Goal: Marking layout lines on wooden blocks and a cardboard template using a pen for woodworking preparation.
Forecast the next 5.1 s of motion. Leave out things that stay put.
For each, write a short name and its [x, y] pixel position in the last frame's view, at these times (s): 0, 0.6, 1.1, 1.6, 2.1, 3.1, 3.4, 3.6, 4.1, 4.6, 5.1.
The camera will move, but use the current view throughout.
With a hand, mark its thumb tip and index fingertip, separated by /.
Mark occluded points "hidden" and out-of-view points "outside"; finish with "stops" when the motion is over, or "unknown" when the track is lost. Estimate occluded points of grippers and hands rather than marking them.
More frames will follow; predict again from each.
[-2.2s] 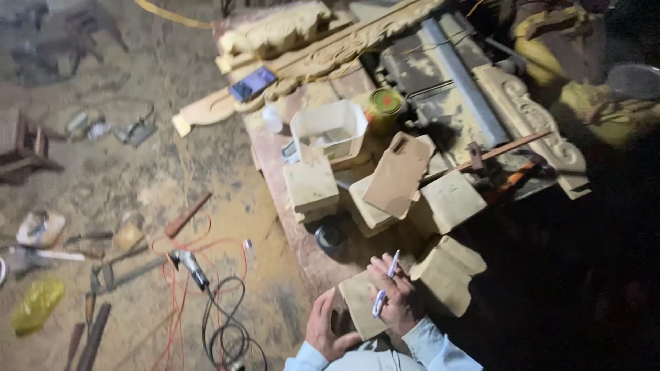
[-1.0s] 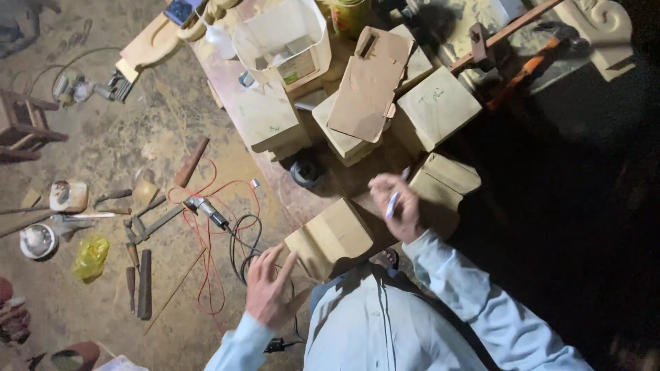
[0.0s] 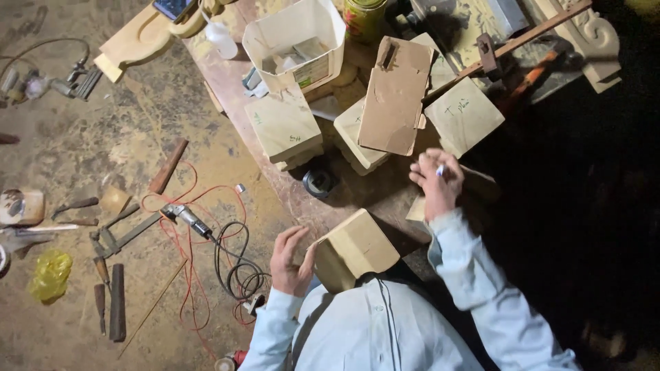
blue and white pen: [440, 171] [419, 250] [421, 263] [404, 263] [385, 262] [413, 304] [402, 336] [403, 353] [418, 338] [463, 305] [407, 215]
triangular metal square with wooden stock: [324, 107] [324, 107] [324, 107] [324, 107] [324, 107] [324, 107] [325, 102] [325, 98] [326, 90] [376, 239] [376, 217]
left hand: [315, 243]/[307, 229] [284, 217]/[280, 207] [240, 131]/[240, 126] [240, 137]/[242, 133] [292, 220]/[294, 214] [331, 86]/[326, 90] [345, 88]/[342, 87] [344, 124]/[342, 120] [345, 70]/[349, 67] [368, 287]/[368, 241] [369, 260]/[372, 253]
right hand: [422, 155]/[428, 152] [394, 252]/[394, 237] [388, 265]/[399, 248] [385, 249]/[402, 237] [377, 247]/[392, 236] [405, 291]/[413, 278] [400, 314]/[412, 308] [408, 331]/[413, 329] [410, 317]/[414, 311] [447, 280]/[453, 266] [385, 216]/[388, 202]

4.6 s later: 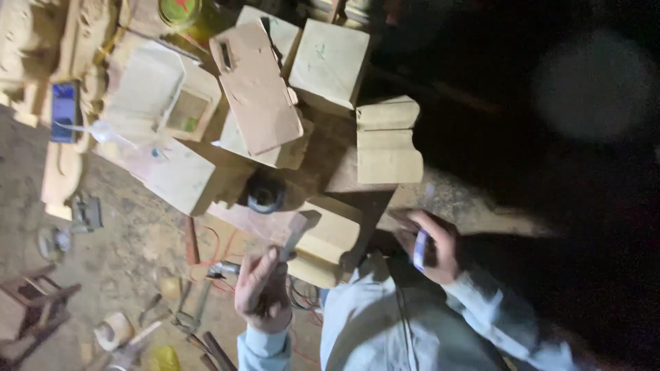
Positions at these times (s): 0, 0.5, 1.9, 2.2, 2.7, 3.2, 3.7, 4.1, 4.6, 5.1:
blue and white pen: [421, 247] [343, 182] [340, 197] stops
triangular metal square with wooden stock: [292, 239] [314, 202] [317, 212] stops
left hand: [276, 305]/[272, 252] [315, 253]/[318, 243] [301, 200]/[293, 165] [303, 201]/[287, 161] [303, 203]/[287, 164] [305, 205]/[289, 167] stops
right hand: [395, 231]/[391, 215] [323, 196]/[319, 180] [322, 215]/[320, 186] [318, 215]/[317, 187] [319, 214]/[318, 187] [320, 214]/[318, 187] [323, 215]/[321, 188] [323, 215]/[321, 189] [322, 215]/[321, 189] [319, 213]/[316, 187]

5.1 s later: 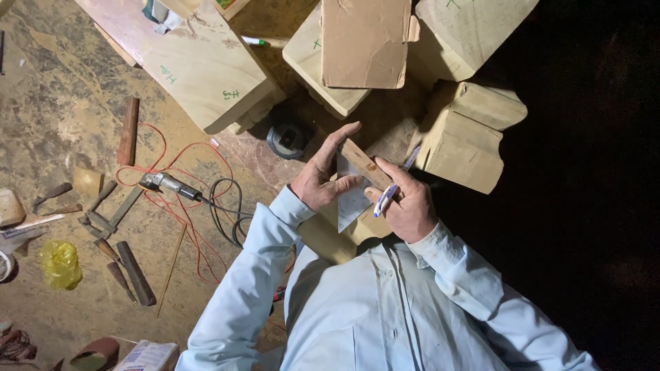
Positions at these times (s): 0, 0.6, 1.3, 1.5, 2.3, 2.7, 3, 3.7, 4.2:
blue and white pen: [396, 181] [397, 182] [417, 236] [406, 233] [398, 239] [398, 233] [444, 237] [478, 235] [517, 185]
triangular metal square with wooden stock: [357, 183] [357, 183] [360, 186] [361, 186] [362, 186] [361, 187] [359, 186] [432, 248] [460, 167]
left hand: [362, 178]/[356, 122] [365, 183]/[352, 118] [365, 184]/[358, 124] [365, 183]/[357, 124] [367, 184]/[360, 125] [365, 184]/[358, 127] [358, 175]/[350, 125] [439, 281]/[432, 228] [442, 180]/[436, 182]
right hand: [366, 190]/[375, 159] [367, 190]/[376, 159] [390, 225]/[384, 220] [380, 222]/[375, 219] [373, 225]/[369, 220] [373, 220]/[368, 218] [415, 221]/[410, 217] [460, 239]/[455, 231] [487, 178]/[497, 176]

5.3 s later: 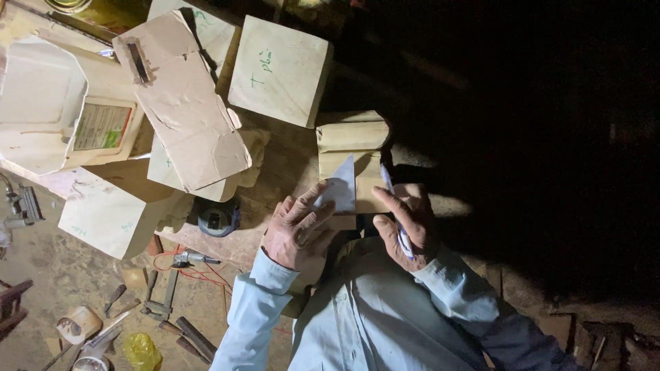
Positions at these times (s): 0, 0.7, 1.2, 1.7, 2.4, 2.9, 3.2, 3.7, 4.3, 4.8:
blue and white pen: [396, 210] [384, 216] [385, 218] [383, 226] [366, 231] [369, 229] [367, 234] [364, 210] [302, 203] [316, 226]
cardboard template printed HUKAN: [184, 100] [184, 100] [184, 100] [184, 100] [184, 100] [184, 100] [182, 108] [204, 70] [299, 280] [305, 291]
triangular metal square with wooden stock: [339, 195] [345, 192] [347, 190] [342, 191] [228, 241] [230, 227] stops
left hand: [334, 228]/[333, 201] [334, 234]/[335, 208] [335, 229]/[334, 206] [333, 231]/[330, 217] [224, 282]/[212, 272] [209, 249]/[202, 244] [181, 194]/[170, 187] [220, 132]/[169, 104] [296, 316]/[278, 292] [287, 312]/[274, 298]
right hand: [378, 215]/[374, 191] [363, 208]/[358, 203] [359, 211]/[354, 211] [358, 222]/[356, 220] [349, 223]/[332, 221] [346, 226]/[336, 224] [340, 227]/[331, 226] [339, 213]/[334, 209] [290, 231]/[278, 207] [315, 249]/[301, 233]

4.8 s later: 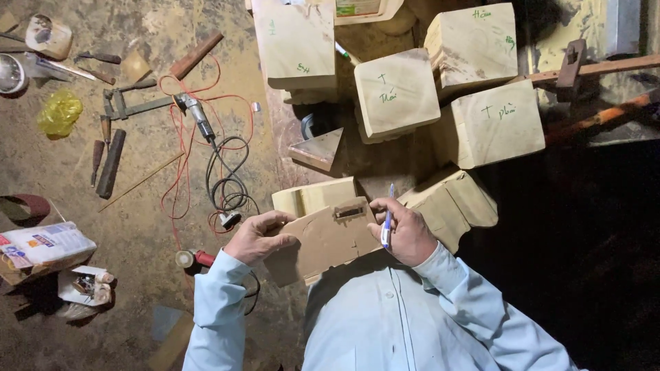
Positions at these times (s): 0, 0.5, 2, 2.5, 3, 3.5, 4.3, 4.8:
blue and white pen: [388, 216] [411, 188] [377, 193] [377, 197] [376, 200] [376, 200] [382, 203] [382, 204]
cardboard template printed HUKAN: [322, 241] [356, 211] [298, 188] [297, 187] [296, 186] [297, 190] [296, 183] [297, 184]
left hand: [300, 238]/[299, 220] [321, 231]/[325, 216] [268, 206]/[247, 182] [271, 204]/[244, 177] [271, 204]/[244, 177] [267, 199]/[240, 177] [326, 214]/[332, 204] [330, 208]/[334, 201]
right hand: [369, 227]/[371, 208] [379, 193]/[391, 173] [355, 198]/[361, 195] [353, 201]/[359, 199] [353, 200]/[364, 206] [353, 202]/[363, 208] [360, 203]/[371, 210] [359, 205]/[373, 213]

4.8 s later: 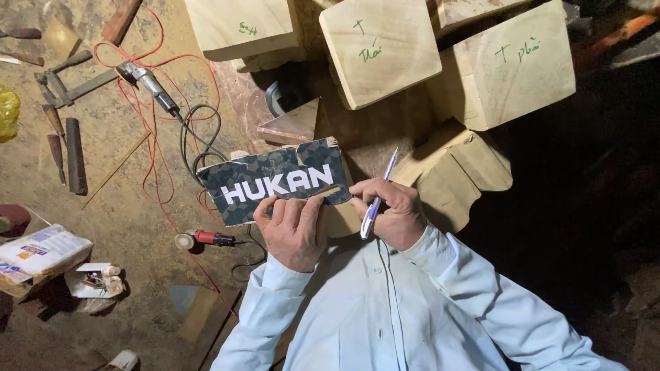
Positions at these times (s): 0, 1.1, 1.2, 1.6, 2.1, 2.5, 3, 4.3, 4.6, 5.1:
left hand: [319, 206]/[321, 198] [319, 172]/[310, 133] [319, 172]/[310, 132] [321, 170]/[313, 131] [320, 169]/[312, 130] [321, 170]/[313, 130] [324, 169]/[307, 132] [330, 202]/[339, 193] [326, 202]/[337, 192] [324, 203]/[335, 192]

